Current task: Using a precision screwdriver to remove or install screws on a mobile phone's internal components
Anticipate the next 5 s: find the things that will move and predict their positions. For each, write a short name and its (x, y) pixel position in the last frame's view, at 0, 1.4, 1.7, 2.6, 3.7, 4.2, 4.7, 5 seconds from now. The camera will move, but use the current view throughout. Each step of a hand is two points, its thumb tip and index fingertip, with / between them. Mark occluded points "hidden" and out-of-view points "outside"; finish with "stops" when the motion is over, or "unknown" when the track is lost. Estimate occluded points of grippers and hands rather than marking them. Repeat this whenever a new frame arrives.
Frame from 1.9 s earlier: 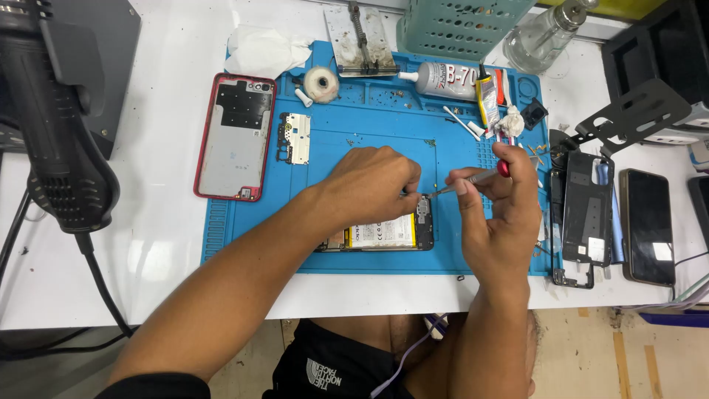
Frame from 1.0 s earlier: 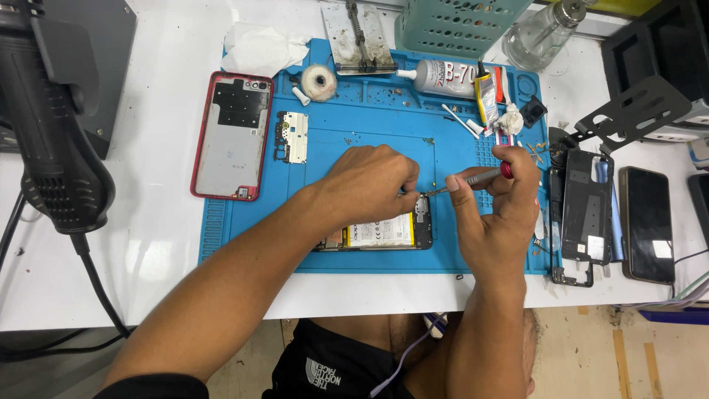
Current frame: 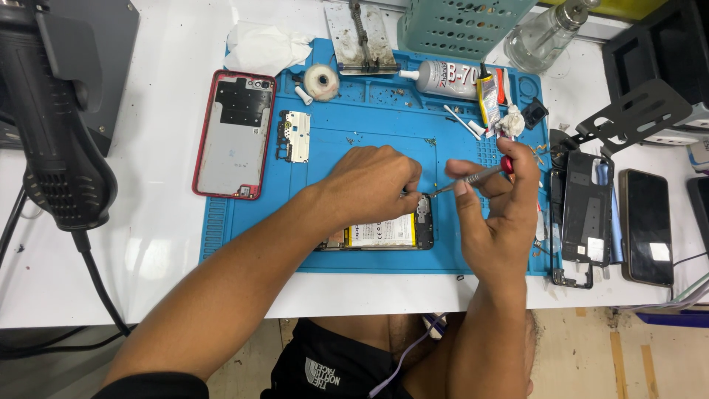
silver precision screwdriver with red cap: (471, 180) (471, 180) (468, 181) (469, 177) (491, 176) (495, 177) (495, 178) (501, 179)
left hand: (409, 192)/(400, 199) (409, 193)/(400, 201) (408, 193)/(400, 200) (409, 192)/(399, 202) (419, 188)/(423, 185) (422, 189)/(423, 193) (428, 188)/(422, 194) (427, 183)/(421, 191)
right hand: (462, 182)/(501, 142) (461, 179)/(503, 148) (458, 181)/(500, 147) (455, 176)/(500, 142) (484, 176)/(550, 142) (489, 175)/(556, 147) (490, 176)/(555, 148) (498, 176)/(563, 153)

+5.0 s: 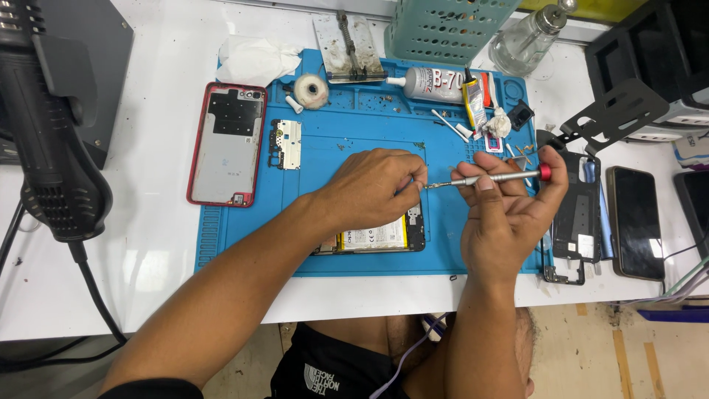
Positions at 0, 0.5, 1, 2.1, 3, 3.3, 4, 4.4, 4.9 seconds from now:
silver precision screwdriver with red cap: (489, 180) (490, 179) (489, 179) (463, 194) (450, 200) stops
left hand: (416, 186)/(411, 193) (416, 184)/(414, 194) (414, 184)/(413, 197) (412, 178)/(392, 182) stops
right hand: (485, 176)/(547, 152) (488, 177)/(549, 154) (485, 177)/(546, 152) (456, 191)/(500, 152) (426, 199)/(465, 174) (444, 204)/(467, 168) (440, 201)/(468, 162) (440, 205)/(462, 164) (437, 204)/(463, 166)

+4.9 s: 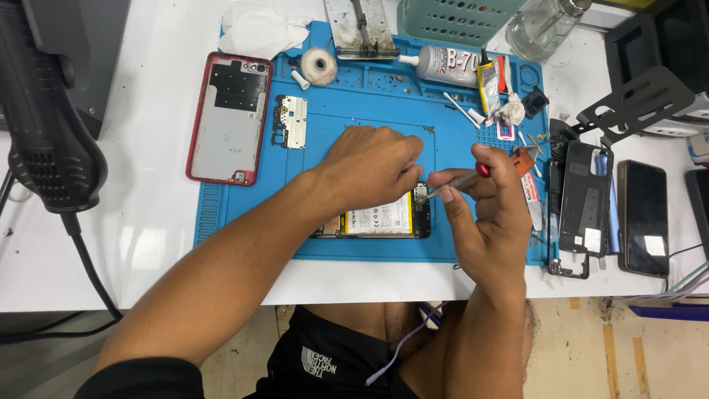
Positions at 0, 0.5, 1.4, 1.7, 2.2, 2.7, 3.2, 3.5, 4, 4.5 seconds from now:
silver precision screwdriver with red cap: (456, 184) (457, 184) (453, 183) (458, 183) (460, 184) (452, 183) (454, 182) (453, 183) (480, 176) (506, 171)
left hand: (412, 167)/(398, 170) (411, 163)/(399, 175) (412, 163)/(398, 176) (411, 164)/(398, 176) (412, 165)/(397, 176) (412, 165)/(398, 176) (412, 166)/(399, 179) (412, 165)/(399, 178) (416, 170)/(407, 179) (433, 187)/(433, 184)
right hand: (447, 189)/(477, 150) (447, 187)/(477, 149) (452, 190)/(473, 150) (453, 182)/(480, 148) (448, 186)/(477, 152) (448, 189)/(469, 150) (444, 191)/(470, 149) (445, 188)/(472, 149) (465, 179)/(519, 134) (501, 174)/(568, 136)

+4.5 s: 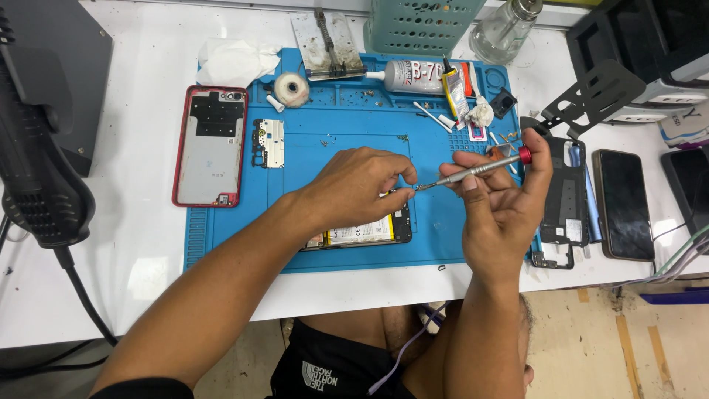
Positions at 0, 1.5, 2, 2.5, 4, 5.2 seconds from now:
silver precision screwdriver with red cap: (473, 172) (487, 166) (484, 166) (480, 166) (450, 185) (448, 185)
left hand: (408, 193)/(410, 190) (399, 175)/(400, 178) (406, 173)/(410, 175) (408, 173)/(410, 176) (405, 196)/(397, 175) (405, 197)/(394, 177)
right hand: (468, 175)/(526, 133) (484, 164)/(552, 142) (481, 165)/(549, 142) (478, 165)/(547, 141) (448, 187)/(482, 146) (443, 186)/(477, 147)

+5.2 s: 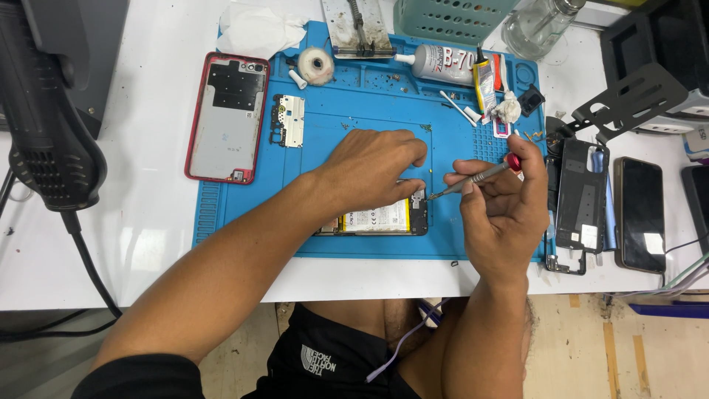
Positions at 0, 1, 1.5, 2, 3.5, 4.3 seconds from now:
silver precision screwdriver with red cap: (475, 180) (473, 180) (470, 180) (462, 185) (466, 182) (465, 180)
right hand: (468, 180)/(511, 142) (466, 181)/(509, 142) (464, 182)/(504, 146) (445, 183)/(484, 155) (450, 176)/(491, 153) (457, 182)/(487, 144)

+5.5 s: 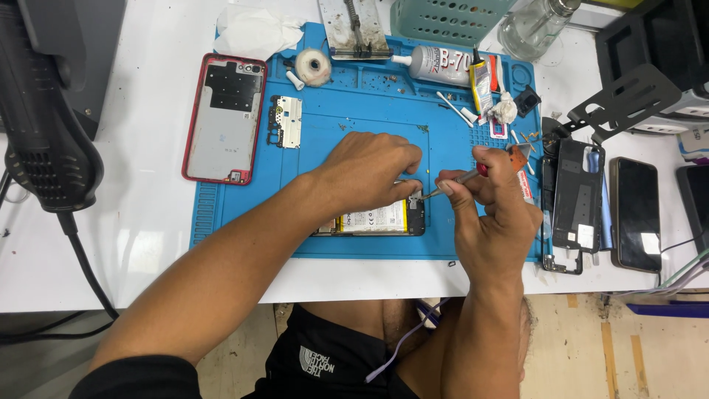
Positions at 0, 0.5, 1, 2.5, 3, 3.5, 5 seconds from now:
silver precision screwdriver with red cap: (455, 183) (459, 180) (460, 182) (505, 174) (506, 173) (519, 173) (520, 173)
left hand: (412, 182)/(408, 174) (412, 181)/(407, 173) (412, 183)/(407, 174) (436, 185)/(437, 182) (435, 182)/(436, 183) (436, 171)/(437, 175) (439, 169)/(442, 170)
right hand: (448, 181)/(475, 150) (452, 185)/(478, 148) (451, 184)/(479, 146) (506, 164)/(565, 145) (506, 164)/(565, 144) (527, 168)/(588, 151) (511, 171)/(598, 157)

